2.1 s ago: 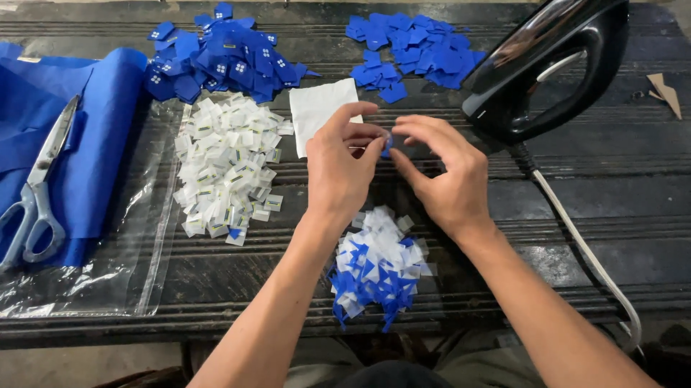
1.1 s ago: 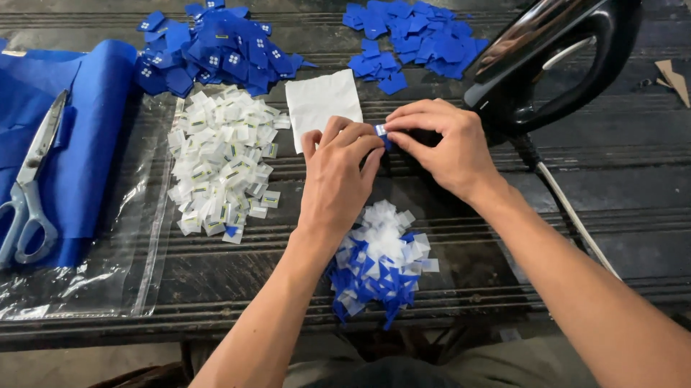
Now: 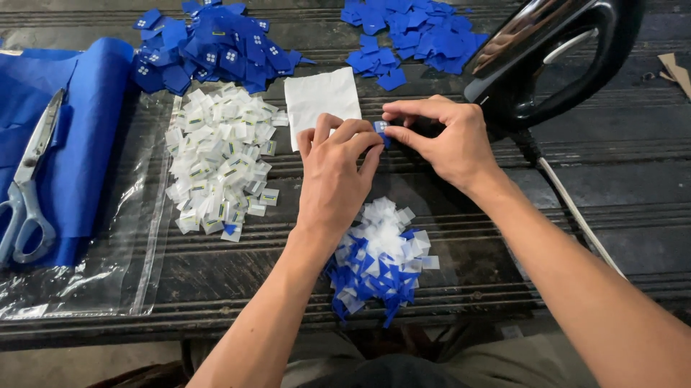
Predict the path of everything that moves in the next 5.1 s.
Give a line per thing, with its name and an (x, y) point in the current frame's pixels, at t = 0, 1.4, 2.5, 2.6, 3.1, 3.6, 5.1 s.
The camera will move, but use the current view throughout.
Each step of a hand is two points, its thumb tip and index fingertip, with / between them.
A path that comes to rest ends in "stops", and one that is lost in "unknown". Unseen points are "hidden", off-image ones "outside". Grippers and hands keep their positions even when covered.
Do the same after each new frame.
black clothes iron: (555, 59) (555, 59) (555, 59) (555, 59) (555, 59) (555, 59) (491, 134)
white paper sheet: (322, 107) (350, 95) (386, 138) (388, 141) stops
left hand: (381, 146)/(382, 146) (351, 132)/(370, 104) (358, 130)/(338, 103) (360, 133)/(338, 105) (380, 144)/(373, 123) (373, 144)/(366, 124) (373, 151)/(366, 125)
right hand: (385, 130)/(384, 108) (404, 76)/(388, 103) (415, 130)/(432, 99) (423, 125)/(441, 97) (402, 141)/(408, 122) (517, 95)/(535, 104) (444, 81)/(517, 106)

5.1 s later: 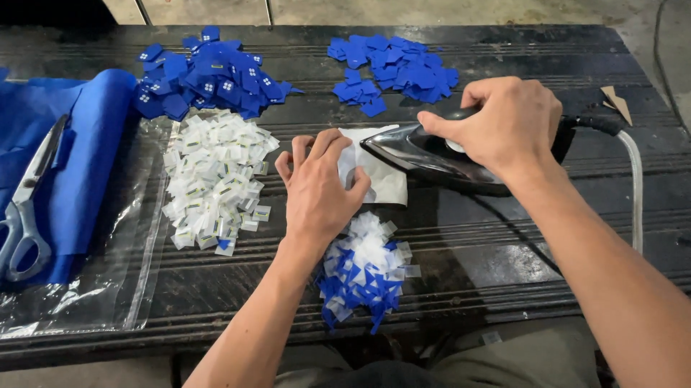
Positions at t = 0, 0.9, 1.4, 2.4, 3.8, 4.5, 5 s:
black clothes iron: (459, 154) (461, 150) (462, 152) (514, 73) stops
white paper sheet: (371, 166) (372, 165) (372, 165) (371, 165) (373, 154) (366, 140) (361, 132)
left hand: (357, 170)/(350, 148) (356, 172)/(350, 147) (358, 170)/(350, 148) (356, 172)/(349, 149) (372, 194)/(372, 158) (353, 156)/(359, 160) (338, 149)/(348, 156)
right hand: (417, 110)/(479, 130) (420, 109)/(481, 124) (421, 110)/(478, 126) (587, 48)/(555, 91) (427, 150)/(426, 132) (419, 150)/(417, 145) (387, 156)/(386, 149)

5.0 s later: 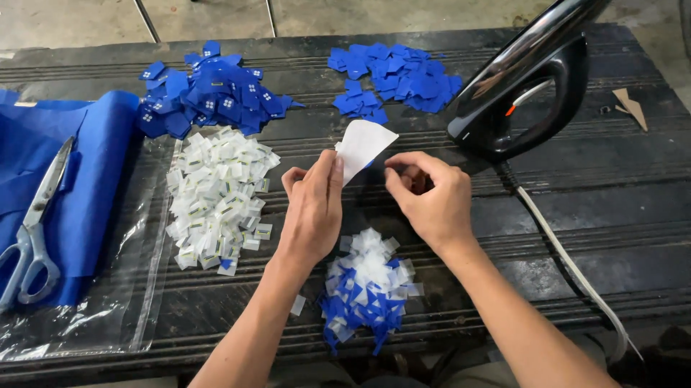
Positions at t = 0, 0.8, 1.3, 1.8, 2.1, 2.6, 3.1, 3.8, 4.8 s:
white paper sheet: (362, 148) (341, 149) (310, 152) (305, 157) stops
left hand: (337, 168)/(348, 174) (309, 167)/(319, 150) (307, 173)/(316, 163) (345, 174)/(341, 167) (357, 183)/(348, 164) (359, 177)/(353, 167) (360, 173)/(350, 160) (362, 173)/(359, 165) (358, 167)/(353, 155)
right hand: (388, 174)/(387, 166) (373, 181)/(373, 181) (373, 180)/(374, 183) (373, 175)/(374, 151) (368, 176)/(367, 156) (366, 178)/(371, 161) (366, 178)/(373, 166) (366, 180)/(379, 176) (375, 168)/(382, 171)

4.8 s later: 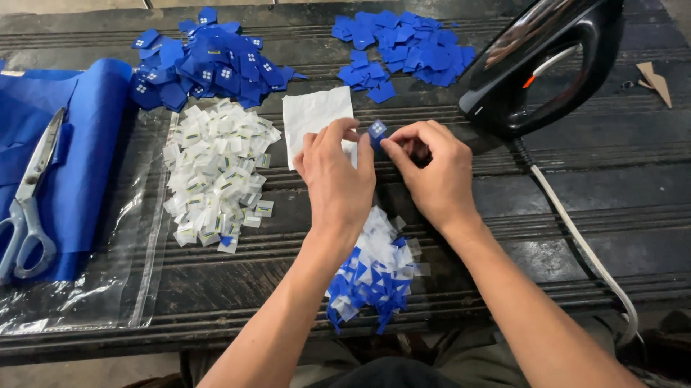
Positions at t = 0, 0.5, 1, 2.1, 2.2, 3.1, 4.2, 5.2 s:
small blue fabric pentagon: (378, 134) (382, 131) (383, 132) (375, 132) (369, 128) (343, 120) (245, 71) (245, 71)
small translucent transfer label: (377, 128) (382, 129) (383, 130) (387, 147) (379, 191) hidden hidden hidden
small blue fabric pentagon: (381, 92) (381, 92) (381, 92) (381, 92) (381, 92) (381, 92) (381, 92) (385, 140)
left hand: (365, 140)/(359, 127) (376, 146)/(377, 131) (377, 146)/(384, 129) (366, 132)/(370, 120) (358, 128)/(362, 116) (333, 117)/(335, 114) (350, 130)/(351, 126) (353, 141)/(357, 121)
right hand: (383, 141)/(390, 145) (379, 136)/(385, 133) (380, 139)/(387, 134) (392, 140)/(392, 143) (385, 185)/(382, 183) (378, 155)/(377, 155) (383, 131)/(381, 105) (389, 136)/(394, 123)

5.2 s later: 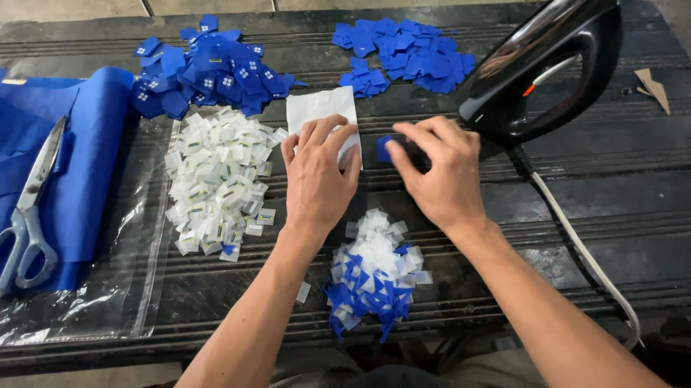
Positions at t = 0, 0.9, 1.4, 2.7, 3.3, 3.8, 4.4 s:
left hand: (353, 149)/(357, 130) (266, 138)/(273, 120) (241, 152)/(232, 127) (251, 157)/(238, 138) (238, 139)/(227, 113) (245, 172)/(222, 134) (244, 180)/(224, 145)
right hand: (389, 145)/(394, 132) (407, 136)/(400, 136) stops

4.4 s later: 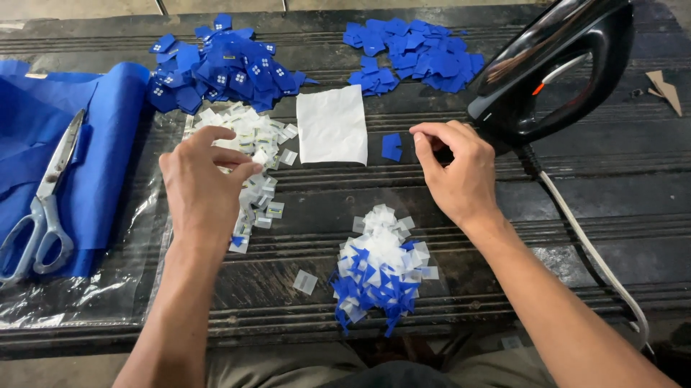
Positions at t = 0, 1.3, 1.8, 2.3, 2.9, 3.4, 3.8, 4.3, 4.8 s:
small translucent transfer label: hidden (372, 132) (402, 138) (412, 132) (405, 140) (396, 138) (392, 143) stops
left hand: (255, 173)/(236, 138) (373, 136)/(370, 118) (395, 141)/(394, 124) (393, 136)/(399, 124) (392, 159)/(395, 157) (393, 159)/(390, 157) stops
right hand: (418, 133)/(412, 132) (409, 140)/(408, 130) (400, 148)/(405, 135) (411, 140)/(416, 133) (406, 145)/(407, 138) (400, 144)/(398, 136) (396, 146)/(395, 140) (394, 146)/(395, 133) (397, 144)/(393, 135)

